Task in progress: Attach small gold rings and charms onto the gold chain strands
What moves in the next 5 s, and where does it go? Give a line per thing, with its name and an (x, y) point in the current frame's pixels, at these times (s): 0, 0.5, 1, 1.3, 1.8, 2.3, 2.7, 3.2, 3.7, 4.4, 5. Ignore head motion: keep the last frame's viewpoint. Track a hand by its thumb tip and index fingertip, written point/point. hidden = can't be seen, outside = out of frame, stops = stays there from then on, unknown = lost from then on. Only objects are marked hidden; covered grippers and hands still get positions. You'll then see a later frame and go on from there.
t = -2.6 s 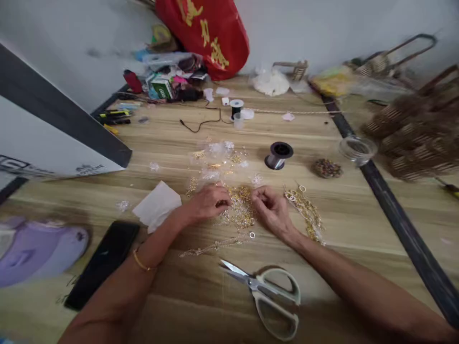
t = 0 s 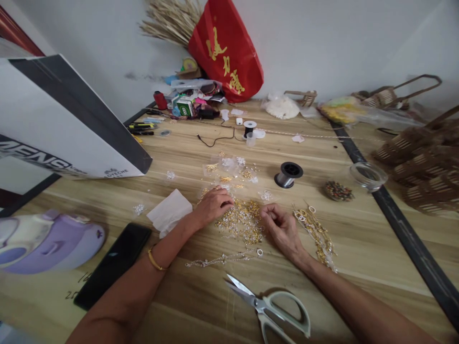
thin beading wire strand: (261, 213) (261, 212) (262, 213) (262, 212) (261, 213) (262, 213) (261, 214) (261, 214) (261, 215) (258, 224) (254, 232)
small gold bead: hidden hidden hidden hidden hidden hidden hidden hidden (234, 210) (248, 221) (250, 228)
left hand: (233, 205)/(233, 207) (236, 206)/(235, 210) (232, 205)/(233, 207) (233, 207)/(233, 208) (227, 205)/(227, 206) (224, 214)/(225, 217) (227, 216)/(227, 219) (225, 215)/(226, 218) (235, 212)/(233, 214) (250, 222)/(246, 222) (251, 231)/(248, 229)
right hand: (262, 213)/(262, 217) (262, 213)/(262, 217) (262, 213)/(262, 218) (262, 214)/(262, 218) (263, 214)/(262, 217) (264, 214)/(262, 218) (263, 216)/(261, 219) (263, 217)/(261, 219) (263, 216)/(262, 220) (261, 229)/(258, 229) (257, 238)/(256, 237)

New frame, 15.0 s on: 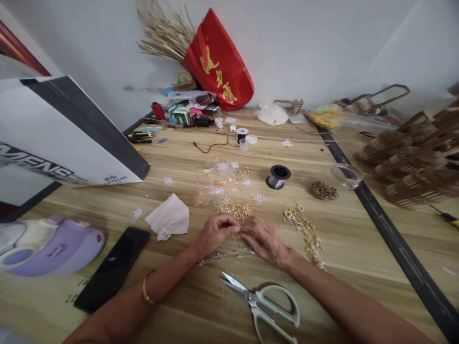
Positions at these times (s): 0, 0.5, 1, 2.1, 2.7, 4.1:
left hand: (241, 229)/(239, 231) (241, 230)/(239, 232) (240, 229)/(239, 231) (239, 228)/(238, 232) (215, 211)/(218, 211) (220, 215)/(224, 218)
right hand: (243, 238)/(238, 233) (245, 236)/(242, 235) (244, 238)/(239, 232) (245, 231)/(240, 232) stops

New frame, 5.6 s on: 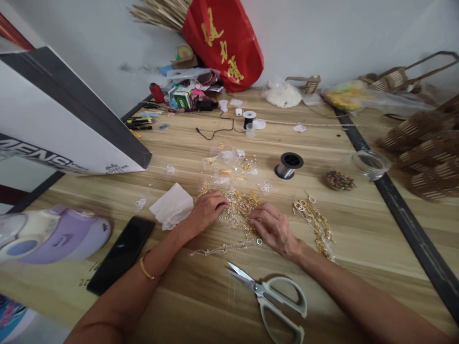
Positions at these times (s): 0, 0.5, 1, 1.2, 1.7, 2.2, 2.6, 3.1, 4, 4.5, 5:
small gold bead: hidden hidden hidden (229, 207) (239, 211) (247, 219) stops
left hand: (228, 205)/(230, 208) (229, 205)/(230, 208) (229, 206)/(228, 209) (227, 207)/(229, 210) (240, 212)/(238, 212) (247, 220)/(245, 217) (247, 221)/(244, 217) (247, 222)/(246, 219) stops

